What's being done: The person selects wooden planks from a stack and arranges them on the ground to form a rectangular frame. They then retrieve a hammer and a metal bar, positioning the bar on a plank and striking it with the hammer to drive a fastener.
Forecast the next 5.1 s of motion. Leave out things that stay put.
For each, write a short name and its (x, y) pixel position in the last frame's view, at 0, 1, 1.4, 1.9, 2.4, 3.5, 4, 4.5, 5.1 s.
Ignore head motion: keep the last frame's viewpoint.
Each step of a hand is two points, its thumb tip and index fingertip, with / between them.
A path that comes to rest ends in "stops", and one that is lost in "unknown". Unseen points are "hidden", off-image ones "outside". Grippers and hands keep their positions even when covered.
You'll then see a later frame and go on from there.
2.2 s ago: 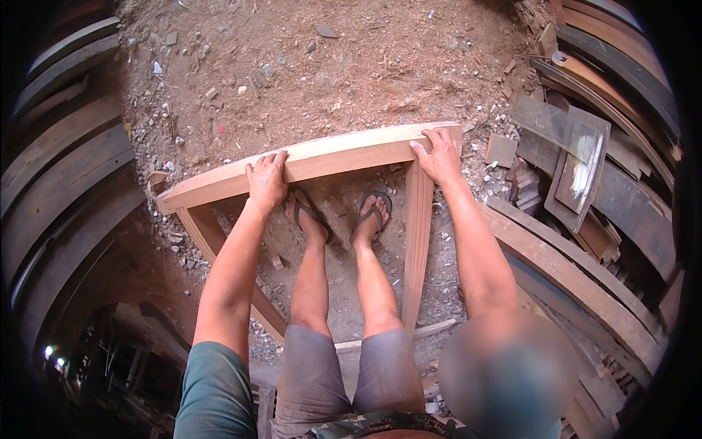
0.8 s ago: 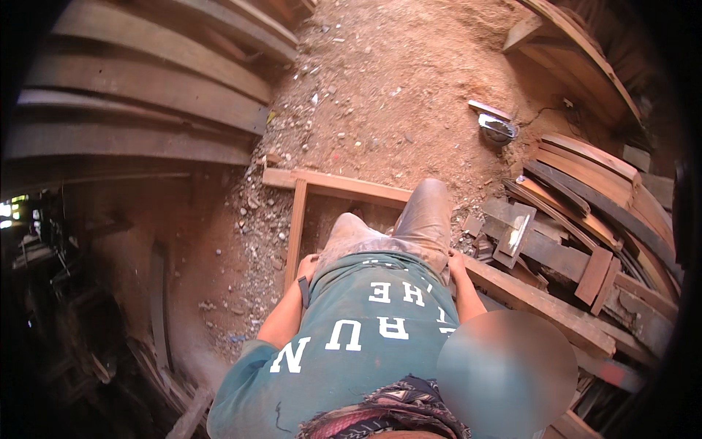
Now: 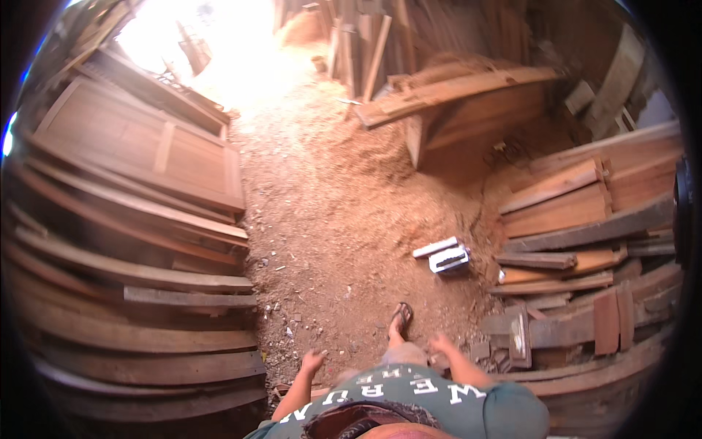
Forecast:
left hand: (324, 356)/(318, 350) (322, 30)/(324, 14) (388, 8)/outside (492, 3)/outside (521, 10)/(515, 6) unknown
right hand: (429, 339)/(431, 339) (435, 259)/(433, 263) (429, 253)/(429, 263) (516, 194)/(515, 197) (518, 185)/(518, 190) unknown

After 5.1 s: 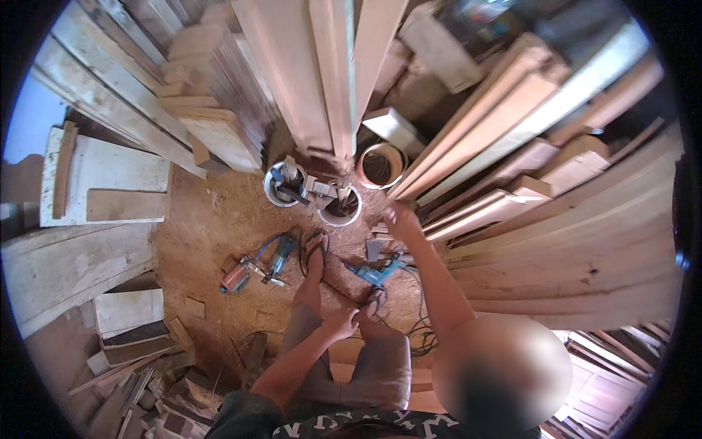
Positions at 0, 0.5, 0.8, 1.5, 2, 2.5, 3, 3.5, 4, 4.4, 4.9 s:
bunch of nails: hidden hidden hidden hidden hidden (377, 179) (380, 173) (369, 195) (370, 167) (370, 168) (380, 157)
thin metal bar: hidden hidden hidden (385, 166) (380, 191) (382, 186) hidden hidden hidden hidden hidden
left hand: (356, 323)/(356, 310) (352, 300)/(348, 288) (354, 298)/(349, 287) (354, 296)/(349, 291) (347, 240)/(350, 249) (375, 166)/(383, 170) (378, 166)/(385, 167) (366, 178)/(370, 183) (362, 156)/(367, 159) (358, 158)/(367, 161) (377, 151)/(382, 152)
right hand: (388, 215)/(390, 212) (377, 174)/(373, 158) (375, 174)/(372, 167) (382, 167)/(383, 165) (379, 201)/(379, 190) (381, 197)/(380, 176) (389, 183)/(390, 177) (375, 202)/(375, 197) (381, 172)/(380, 164) (391, 167)/(394, 166) (382, 166)/(383, 162)

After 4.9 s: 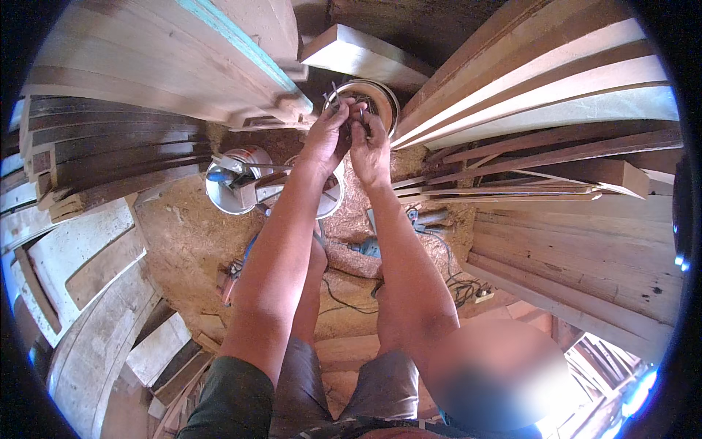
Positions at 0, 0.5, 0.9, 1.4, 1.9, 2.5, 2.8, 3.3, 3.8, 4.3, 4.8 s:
bunch of nails: (351, 112) (375, 143) (382, 175) (393, 225) (404, 285) (419, 291) (386, 301) (464, 323) (383, 399) (430, 424) (338, 368)
thin metal bar: hidden (349, 175) (349, 254) (347, 256) (377, 340) (354, 379) (349, 355) (403, 160) hidden hidden hidden
left hand: (342, 104)/(351, 101) (340, 146)/(345, 136) (347, 254)/(347, 239) (346, 253)/(345, 238) (377, 322)/(377, 276) (362, 352)/(376, 297) (349, 343)/(370, 291) (418, 304)/(382, 241) (395, 384)/(397, 385) (432, 398)/(430, 398) (349, 358)/(350, 361)
right hand: (358, 127)/(358, 117) (367, 153)/(361, 154) (394, 168)/(396, 168) (382, 192)/(383, 187) (387, 292)/(383, 286) (401, 302)/(391, 292) (376, 302)/(378, 302) (454, 329)/(441, 331) (385, 411)/(388, 394) outside/(460, 426) (429, 302)/(434, 292)

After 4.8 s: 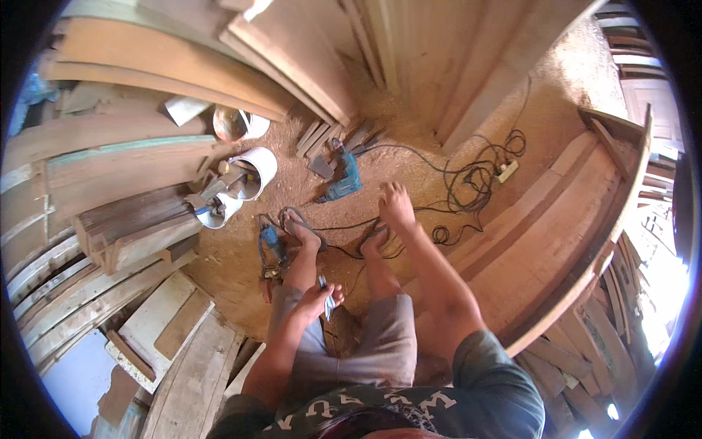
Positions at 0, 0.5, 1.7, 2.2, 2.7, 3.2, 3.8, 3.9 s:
bunch of nails: (327, 299) (320, 302) (241, 204) (283, 270) (250, 255) (232, 225) hidden hidden
hatchet with wooden handle: (335, 157) (335, 157) (402, 165) (426, 229) (444, 259) (419, 267) (366, 244) (363, 244)
wide chisel: (366, 143) (366, 143) (433, 196) (422, 249) (442, 281) (425, 296) (392, 280) (389, 279)
left hand: (331, 284)/(339, 289) (325, 295)/(333, 300) (250, 202)/(247, 204) (287, 267)/(289, 270) (233, 228)/(240, 236) (216, 212)/(221, 213) (220, 229)/(219, 237) (219, 230)/(219, 238)
right hand: (385, 198)/(384, 186) (364, 141)/(356, 134) (430, 191)/(435, 186) (428, 246)/(427, 246) (448, 279)/(448, 281) (431, 294)/(432, 296) (402, 275)/(403, 279) (400, 275)/(401, 278)

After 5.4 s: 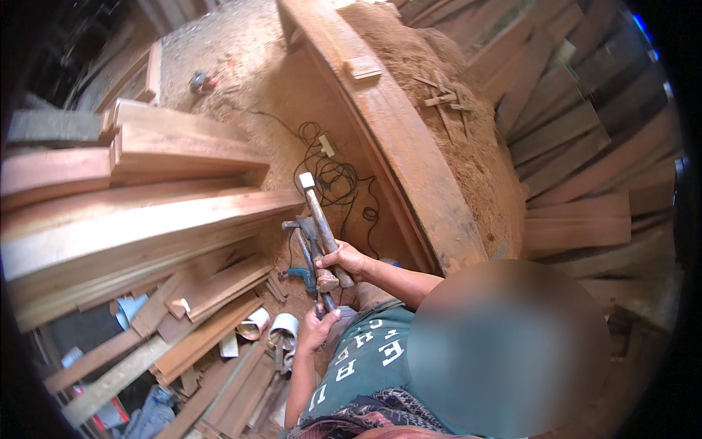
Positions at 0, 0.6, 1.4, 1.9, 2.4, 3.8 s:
hatchet with wooden handle: (325, 228) (341, 213) (301, 272) (270, 246) (268, 196) (191, 57)
wide chisel: (317, 255) (344, 209) (311, 254) (274, 231) (265, 179) hidden
claw hammer with dark handle: (307, 259) (352, 285) (328, 297) (309, 268) (310, 212) (214, 54)
metal try square: hidden (486, 277) (486, 277) (484, 269) (457, 251) (301, 17)
left hand: (335, 309)/(334, 304) (328, 219)/(336, 228) (303, 264)/(312, 259) (268, 235)/(277, 234) (259, 184)/(267, 184) (182, 52)/(190, 55)
right hand: (319, 264)/(316, 253) (351, 261)/(351, 244) (388, 266)/(393, 261) (452, 290)/(469, 283) (458, 231)/(470, 232) (299, 35)/(308, 34)

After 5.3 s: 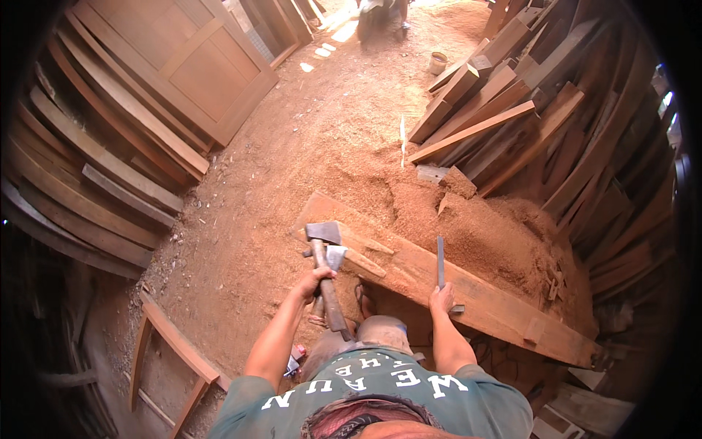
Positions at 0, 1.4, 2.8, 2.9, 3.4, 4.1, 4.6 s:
bunch of nails: hidden hidden (318, 231) (317, 220) (317, 221) (304, 237) hidden
hatchet with wooden handle: (325, 274) (406, 265) (412, 260) (409, 258) (409, 258) hidden hidden
wide chisel: (329, 277) (385, 272) (373, 245) (373, 245) (373, 245) hidden hidden
claw hammer with dark handle: (332, 302) (389, 287) (363, 261) (363, 261) (363, 261) hidden hidden
left hand: (333, 273)/(332, 276) (393, 266)/(390, 267) (324, 237)/(320, 238) (320, 233)/(317, 231) (328, 233)/(317, 225) (278, 376)/(281, 378) (288, 363)/(292, 364)
right hand: (436, 287)/(444, 285) (399, 278)/(402, 271) (385, 270)/(389, 256) (391, 272)/(392, 259) (400, 266)/(399, 256) (269, 255)/(265, 249) (280, 248)/(282, 247)

